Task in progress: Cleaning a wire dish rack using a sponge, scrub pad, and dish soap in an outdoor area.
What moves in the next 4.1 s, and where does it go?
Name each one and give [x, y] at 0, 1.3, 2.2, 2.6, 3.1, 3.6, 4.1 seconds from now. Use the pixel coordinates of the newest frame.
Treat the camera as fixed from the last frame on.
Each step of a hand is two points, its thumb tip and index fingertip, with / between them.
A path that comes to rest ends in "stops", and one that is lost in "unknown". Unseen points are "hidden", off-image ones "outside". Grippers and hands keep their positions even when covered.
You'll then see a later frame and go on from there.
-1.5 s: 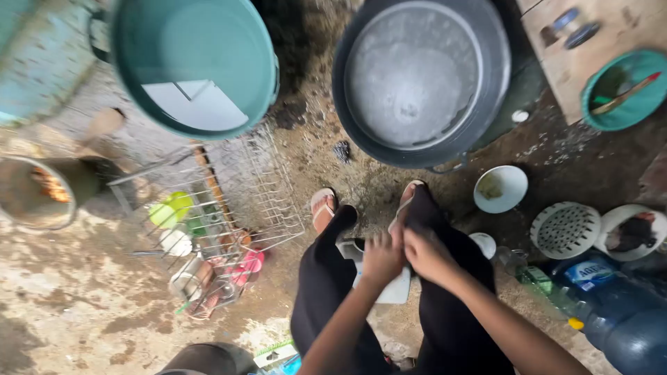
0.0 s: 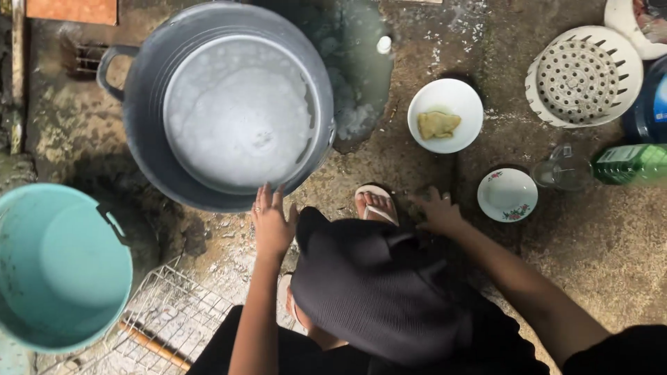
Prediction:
white bowl: [445, 116] [445, 116] [445, 116] [445, 116] [445, 116] [369, 136] [366, 129]
yellow sponge: [438, 124] [438, 124] [438, 124] [413, 102] [401, 103] [401, 103] [344, 150]
silver-grey scrub pad: hidden [266, 125] [402, 128] [431, 111] [448, 110] [399, 155] hidden
left hand: [295, 205]/[281, 183] [297, 155]/[253, 136] [339, 166]/[346, 143] [336, 170]/[335, 147] [331, 169]/[331, 150] [341, 165]/[323, 146] [339, 166]/[324, 139]
right hand: [419, 229]/[408, 196] [258, 127]/[265, 124] [391, 131]/[405, 116] [422, 112]/[427, 105] [429, 116]/[455, 108] [388, 153]/[389, 150] [344, 160]/[343, 142]

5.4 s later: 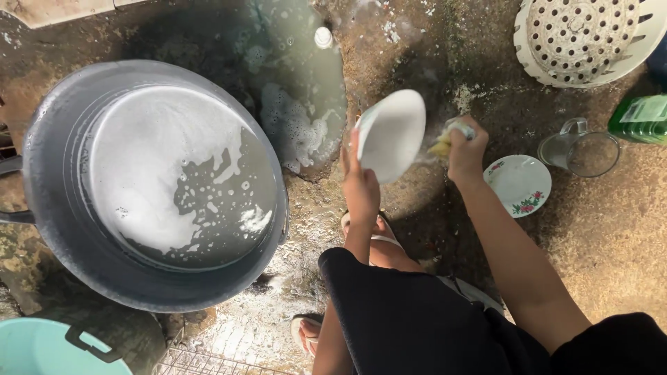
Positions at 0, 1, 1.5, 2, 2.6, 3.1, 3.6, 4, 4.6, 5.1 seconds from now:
white bowl: [391, 135] [377, 199] stops
yellow sponge: [442, 145] [312, 311] [312, 311] [312, 311] [312, 311] [312, 311] [312, 311] [372, 210] [386, 203] [380, 204]
silver-grey scrub pad: [462, 130] [377, 219] [377, 219] [377, 219] [377, 219] [377, 219] [377, 219] [388, 190] [420, 179] [418, 183]
green dish soap bottle: [640, 118] [640, 118] outside [444, 135] [414, 74] [353, 183] [360, 246] [343, 233] [325, 253] [325, 253]
yellow bottle cap: hidden hidden outside [483, 65] [404, 8] [396, 193] [386, 245] [410, 209] [435, 170] [433, 174]
left hand: [365, 174]/[358, 133] [382, 181]/[357, 149] [444, 246]/[425, 186] [408, 249]/[397, 202] [372, 198]/[351, 166] [372, 210]/[332, 179] [360, 280]/[349, 224] [348, 262]/[323, 217] [342, 260]/[327, 215] [341, 255]/[330, 212]
right hand: [453, 130]/[452, 120] outside outside [440, 169]/[452, 158] [405, 121]/[438, 108] [384, 214]/[396, 162] [380, 253]/[372, 248] [402, 190]/[389, 178] [403, 192]/[409, 171] [404, 194]/[407, 174]

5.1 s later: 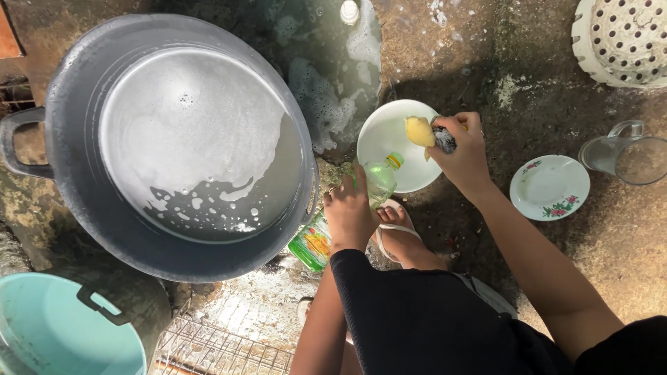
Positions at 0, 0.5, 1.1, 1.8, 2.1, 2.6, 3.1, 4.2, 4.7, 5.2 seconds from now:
yellow sponge: [420, 131] [416, 136] [418, 131] [415, 130] [416, 130] [417, 133] [418, 132] [432, 153] [415, 172] [462, 245]
silver-grey scrub pad: [444, 139] [441, 142] [443, 138] [442, 136] [442, 136] [443, 138] [444, 138] [449, 134] [440, 138] [427, 143]
green dish soap bottle: [345, 213] [345, 214] [349, 210] [350, 207] [351, 206] [352, 209] [354, 209] [364, 198] [365, 194] [368, 198]
yellow bottle cap: [463, 125] [460, 129] [463, 125] [460, 124] [461, 123] [462, 127] [465, 126] [459, 152] [420, 149] [420, 163]
right hand: [430, 149]/[435, 127] [428, 151]/[432, 131] [432, 148]/[436, 124] [430, 147]/[435, 124] [431, 146]/[434, 123] [432, 148]/[437, 126] [434, 149]/[439, 125] [445, 157]/[437, 155] [414, 175]/[404, 155] [411, 183]/[389, 173]

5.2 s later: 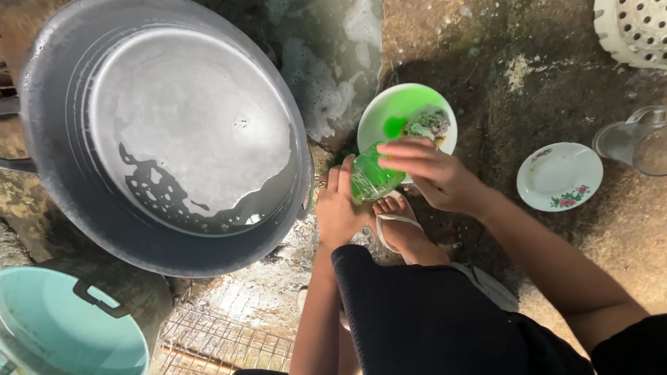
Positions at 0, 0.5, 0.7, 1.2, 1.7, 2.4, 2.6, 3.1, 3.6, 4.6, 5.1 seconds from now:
white bowl: [406, 131] [406, 131] [406, 131] [406, 131] [406, 131] [448, 199] [456, 210] [358, 308] [288, 274] [234, 279] [234, 279]
green dish soap bottle: [365, 179] [372, 183] [372, 181] [380, 177] [418, 135] [550, 101] [525, 126] hidden hidden hidden hidden
yellow bottle cap: [421, 140] [422, 164] [420, 159] [457, 145] [543, 172] hidden hidden hidden hidden hidden hidden
left hand: [367, 198]/[350, 153] [374, 206]/[369, 155] [372, 204]/[368, 153] [394, 189]/[404, 150] [441, 155]/[459, 141] [414, 227]/[397, 216] [420, 230]/[415, 222] [317, 335]/[315, 312] [158, 353]/[175, 334] [152, 329]/[160, 313] [179, 329]/[190, 319]
right hand: [412, 164]/[387, 154] [412, 180]/[407, 147] [417, 170]/[412, 139] [456, 136]/[461, 138] [517, 160]/[530, 164] [619, 125]/[615, 112] [536, 201]/[554, 170] [397, 286]/[397, 282] [317, 264]/[322, 260] [234, 270]/[234, 261] [222, 270]/[224, 269]

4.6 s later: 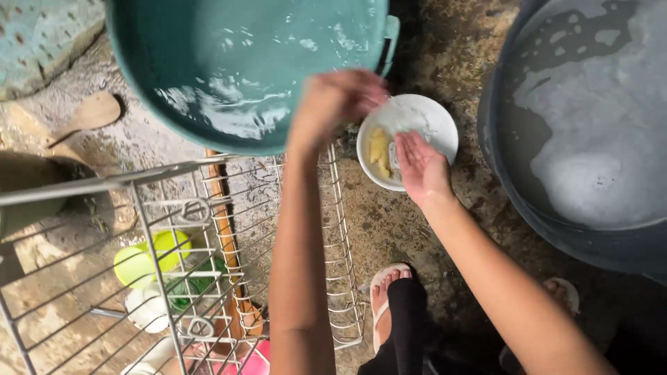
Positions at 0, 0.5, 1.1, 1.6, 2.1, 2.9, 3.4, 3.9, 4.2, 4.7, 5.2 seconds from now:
yellow sponge: [379, 151] [379, 151] [397, 147] [338, 194] [325, 200] [333, 227] [324, 219] [313, 210] [306, 204] [249, 182] [251, 169]
silver-grey scrub pad: [396, 156] [396, 156] [377, 182] [361, 205] [344, 216] [348, 241] [326, 204] [338, 207] [347, 209] [305, 192] [271, 179]
white wire dish rack: [188, 266] [188, 266] [188, 266] [188, 266] [199, 286] [214, 287] [216, 281] [232, 270] [233, 263] [203, 282] [227, 271]
left hand: [353, 85]/[369, 84] [378, 127]/[385, 131] [350, 210]/[322, 177] [330, 232]/[321, 204] [342, 238]/[285, 210] [332, 248]/[299, 215] [342, 250]/[301, 232] [349, 241]/[315, 235] [352, 232]/[314, 223] [331, 240]/[285, 229] [252, 227]/[226, 205]
right hand: [417, 141]/[409, 129] [429, 136]/[410, 128] [400, 153]/[397, 145] [349, 180]/[349, 174] [347, 204]/[343, 189] [345, 223]/[342, 213] [304, 233]/[302, 223] [329, 228]/[327, 217] [334, 180]/[328, 175] [285, 190]/[273, 172] [283, 183]/[275, 162]

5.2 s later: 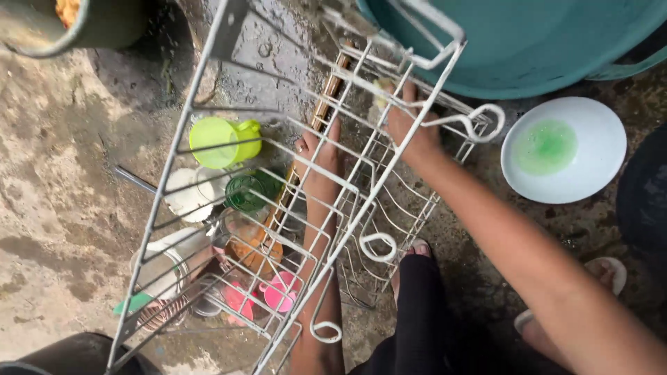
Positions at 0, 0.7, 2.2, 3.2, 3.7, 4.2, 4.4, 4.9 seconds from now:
yellow sponge: [384, 92] hidden [374, 116] [391, 94] [402, 98] hidden hidden hidden
white wire dish rack: [302, 187] [317, 188] [347, 198] [341, 195] [344, 193] [341, 188] [337, 191] [335, 185]
left hand: [341, 153]/[333, 116] [342, 146]/[339, 115] [345, 146]/[345, 120] [334, 146]/[344, 119] [333, 143]/[343, 116] [351, 145]/[340, 106] [350, 141]/[338, 105] [333, 140]/[339, 103]
right hand: [390, 122]/[392, 95] [369, 145]/[375, 146] [388, 122]/[383, 114] [387, 105]/[390, 92] [384, 118]/[392, 107] [361, 153]/[361, 133] [364, 155]/[358, 141] [380, 156]/[380, 155]

